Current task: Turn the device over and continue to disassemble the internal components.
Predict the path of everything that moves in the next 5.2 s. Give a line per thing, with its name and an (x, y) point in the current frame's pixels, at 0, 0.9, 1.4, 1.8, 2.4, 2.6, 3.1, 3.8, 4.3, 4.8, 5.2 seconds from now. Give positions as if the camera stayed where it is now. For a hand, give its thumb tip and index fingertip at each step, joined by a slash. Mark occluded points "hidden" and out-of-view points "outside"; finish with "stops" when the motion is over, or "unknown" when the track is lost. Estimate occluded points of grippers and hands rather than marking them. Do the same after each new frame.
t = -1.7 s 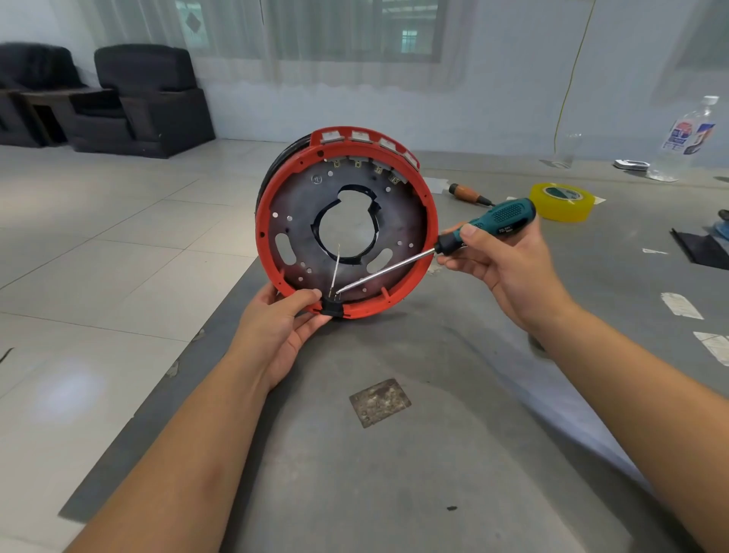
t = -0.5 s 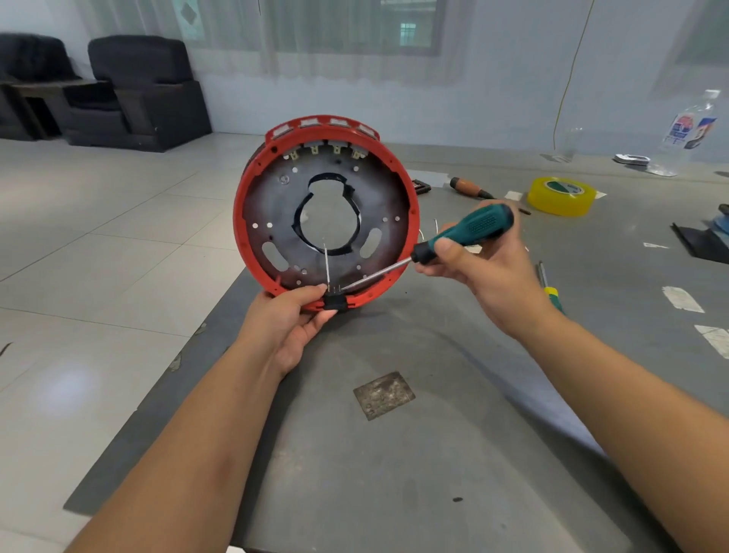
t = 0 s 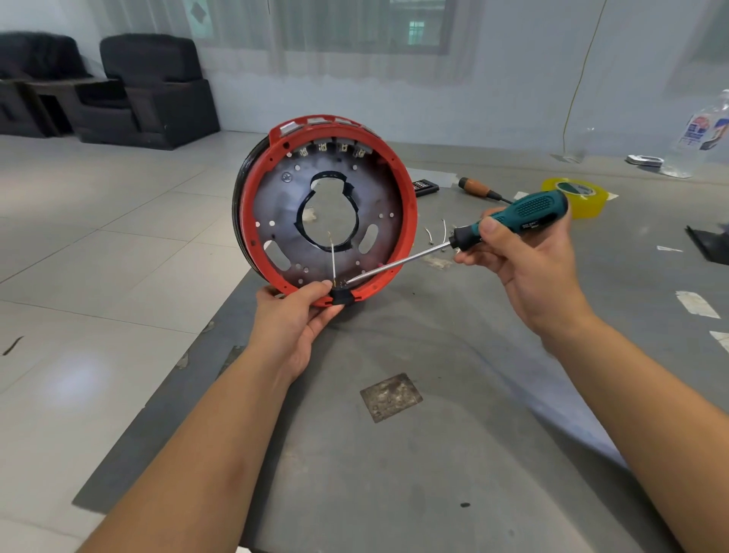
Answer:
round red and black device housing: (326, 211) (324, 210) (319, 209) (312, 210) (308, 209) (302, 208) (307, 209) (309, 209) (297, 206) (315, 209) (315, 208)
teal-handled screwdriver: (462, 238) (452, 243) (443, 249) (431, 260) (435, 295) (430, 314) (431, 314) (427, 309) (422, 333) (429, 291) (431, 320)
left hand: (329, 283)/(306, 278) (327, 281)/(293, 274) (322, 280)/(287, 273) (308, 280)/(268, 273) (305, 282)/(265, 272) (304, 282)/(263, 274) (306, 282)/(264, 272) (307, 283)/(265, 271) (304, 282)/(262, 273) (309, 284)/(269, 271) (310, 285)/(270, 270)
right hand: (483, 222)/(514, 200) (467, 231)/(512, 195) (457, 241)/(518, 200) (441, 263)/(500, 240) (444, 295)/(424, 278) (440, 323)/(424, 297) (446, 324)/(427, 295) (439, 318)/(428, 292) (432, 350)/(422, 320) (443, 291)/(422, 274) (440, 329)/(428, 300)

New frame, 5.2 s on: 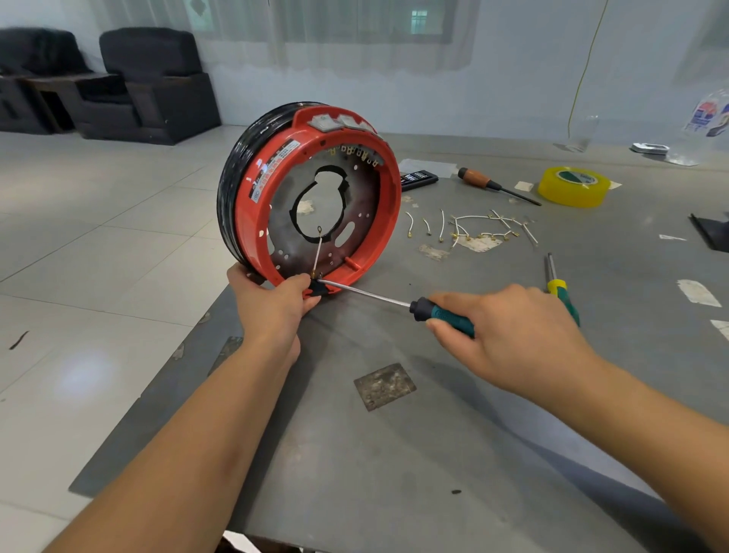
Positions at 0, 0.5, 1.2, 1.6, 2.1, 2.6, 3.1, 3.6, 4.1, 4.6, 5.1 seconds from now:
round red and black device housing: (309, 198) (295, 196) (331, 201) (340, 204) (341, 205) (344, 205) (350, 209) stops
teal-handled screwdriver: (424, 309) (417, 327) (446, 275) (444, 259) (443, 255) (443, 247) (445, 249) (447, 253) (446, 251) (446, 253) (450, 268)
left hand: (305, 276)/(264, 261) (301, 274)/(261, 262) (314, 270)/(286, 261) (317, 274)/(287, 260) (319, 277)/(288, 260) (320, 278)/(293, 259) stops
right hand: (432, 318)/(422, 290) (426, 335)/(417, 318) (459, 283)/(453, 268) (458, 260)/(453, 249) (457, 256)/(448, 241) (458, 246)/(448, 236) (460, 251)/(452, 240) (463, 256)/(452, 246) (460, 253)/(451, 241) (460, 254)/(452, 244) (463, 270)/(455, 258)

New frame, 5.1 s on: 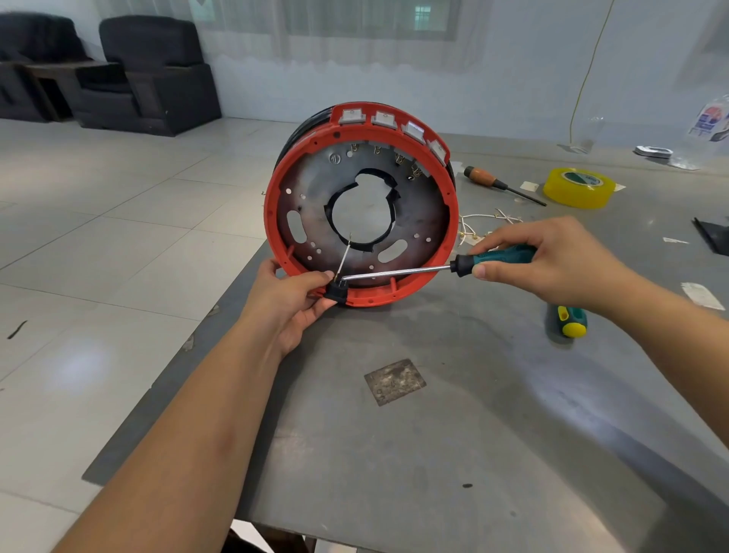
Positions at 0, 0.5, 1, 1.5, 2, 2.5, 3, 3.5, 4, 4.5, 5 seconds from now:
round red and black device housing: (361, 204) (355, 203) (344, 197) (346, 197) (343, 196) (351, 196) (350, 197) (338, 194) (327, 194) stops
teal-handled screwdriver: (462, 266) (443, 275) (490, 285) (438, 321) (431, 322) stops
short white wire: (344, 258) (344, 258) (344, 258) (344, 258) (344, 258) (354, 240) (348, 242) (382, 237) (453, 231) (424, 228) (431, 227)
left hand: (333, 278)/(304, 252) (334, 279)/(306, 260) (328, 267)/(294, 257) (323, 254)/(298, 251) (327, 255)/(298, 253) (335, 266)/(302, 253) (337, 271)/(300, 256) (332, 265)/(298, 257) (327, 256)/(298, 253) (325, 254)/(302, 254) (323, 251)/(301, 255)
right hand: (476, 268)/(467, 256) (453, 281)/(450, 271) (507, 295)/(502, 281) (450, 327)/(447, 312) (427, 297)/(429, 288) (348, 258)/(345, 262) (346, 257)/(353, 264) (377, 253)/(381, 255) (456, 244)/(456, 246) (432, 225)/(435, 222) (435, 219)/(434, 230)

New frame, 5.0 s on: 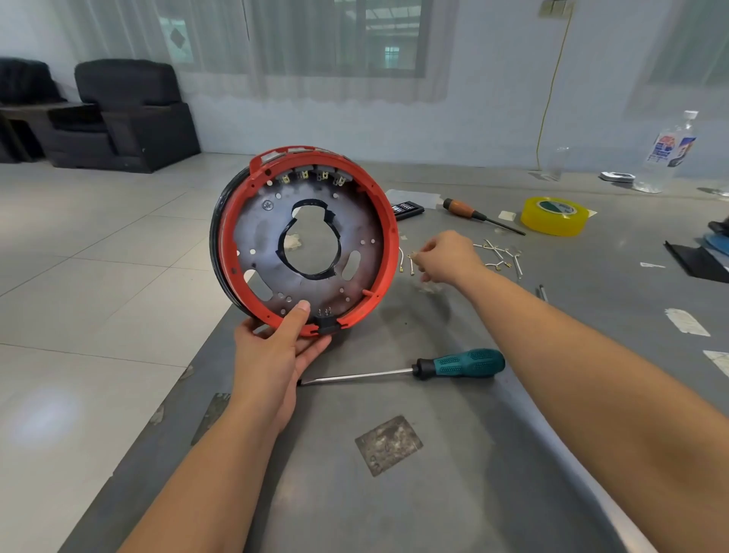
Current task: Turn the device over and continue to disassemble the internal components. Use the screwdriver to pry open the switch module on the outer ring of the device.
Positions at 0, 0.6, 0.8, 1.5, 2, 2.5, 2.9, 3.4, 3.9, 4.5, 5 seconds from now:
round red and black device housing: (305, 239) (286, 243) (276, 243) (336, 258) (386, 357) (377, 370) (378, 402) (377, 421) stops
teal-handled screwdriver: (424, 368) (440, 366) (470, 336) (502, 321) (510, 330) stops
small black power socket: (328, 325) (328, 325) (328, 325) (328, 325) (328, 325) (328, 325) (328, 325) (382, 321) (377, 321) (379, 317) (384, 317)
left hand: (305, 301)/(283, 304) (290, 296)/(278, 301) (284, 294)/(285, 301) (311, 295)/(312, 314) (334, 301)/(324, 326) (310, 337)/(296, 324) (315, 324)/(318, 319) (359, 320)/(359, 306) (364, 318)/(359, 308) (368, 319)/(360, 307) (381, 320)/(372, 299)
right hand: (419, 257)/(419, 267) (439, 368)/(426, 346) (465, 336)/(463, 326) (490, 328)/(507, 323) (425, 274)/(427, 272) (439, 308)/(458, 330) (422, 329)/(479, 338) (376, 324)/(377, 305) (378, 316)/(385, 299) (373, 323)/(381, 298) (402, 315)/(392, 308)

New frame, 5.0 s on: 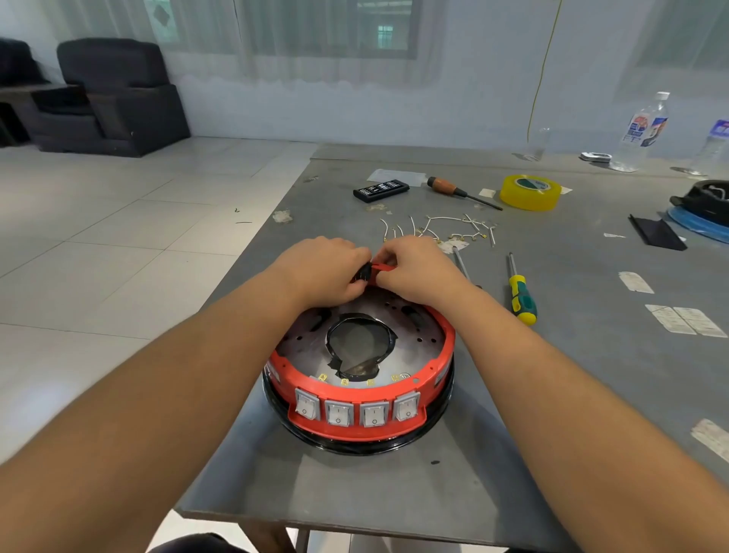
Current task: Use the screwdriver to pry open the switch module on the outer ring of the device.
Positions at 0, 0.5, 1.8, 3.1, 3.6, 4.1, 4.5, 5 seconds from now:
round red and black device housing: (359, 363) (362, 362) (332, 328) (352, 290) stops
small black power socket: (363, 273) hidden (392, 268) hidden hidden (360, 314) (359, 312) (365, 308)
left hand: (363, 279)/(356, 262) (367, 274)/(352, 266) (435, 341)/(402, 346) (333, 328)/(321, 327) (333, 324)/(323, 325) (358, 322)/(364, 294) (369, 324)/(345, 314) (372, 308)/(342, 313)
right hand: (381, 274)/(373, 269) (375, 274)/(374, 267) (404, 279)/(410, 280) (338, 332)/(357, 323) (338, 326)/(347, 319) (365, 331)/(380, 317) (379, 324)/(386, 319) (378, 322)/(387, 319)

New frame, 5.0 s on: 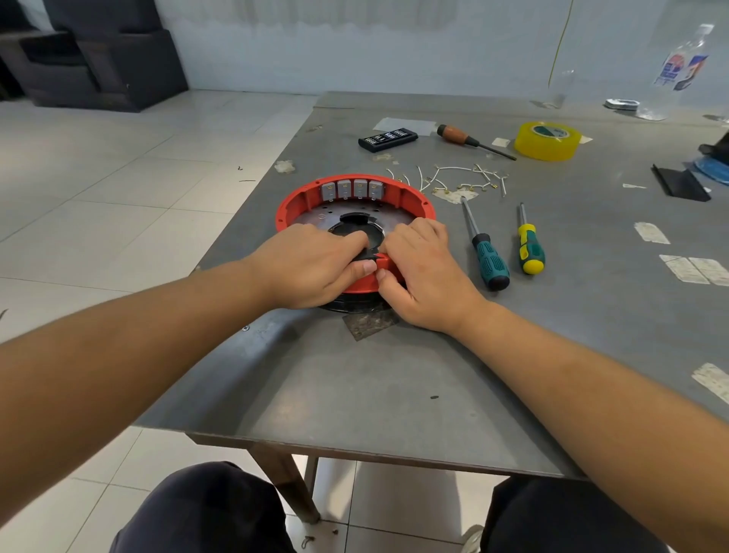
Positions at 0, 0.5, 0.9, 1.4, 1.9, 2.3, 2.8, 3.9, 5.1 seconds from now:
round red and black device housing: (355, 236) (356, 237) (359, 242) (359, 242) (359, 242) (359, 242) (356, 238) (333, 247) (323, 236)
small black power socket: (368, 253) (365, 239) (367, 234) (380, 205) (439, 175) (437, 198) hidden hidden (443, 200)
left hand: (374, 251)/(345, 258) (370, 241)/(354, 238) (374, 244)/(379, 211) (392, 225)/(364, 202) (358, 189)/(356, 202) (345, 197)/(347, 211) (386, 255)/(365, 259) (325, 266)/(332, 269) (376, 247)/(357, 247)
right hand: (381, 266)/(390, 263) (381, 267)/(393, 264) (384, 238)/(378, 232) (370, 215)/(384, 199) (441, 180)/(436, 177) (437, 204)/(435, 198) (396, 173)/(394, 181) (396, 213)/(402, 218) (479, 255)/(478, 245)

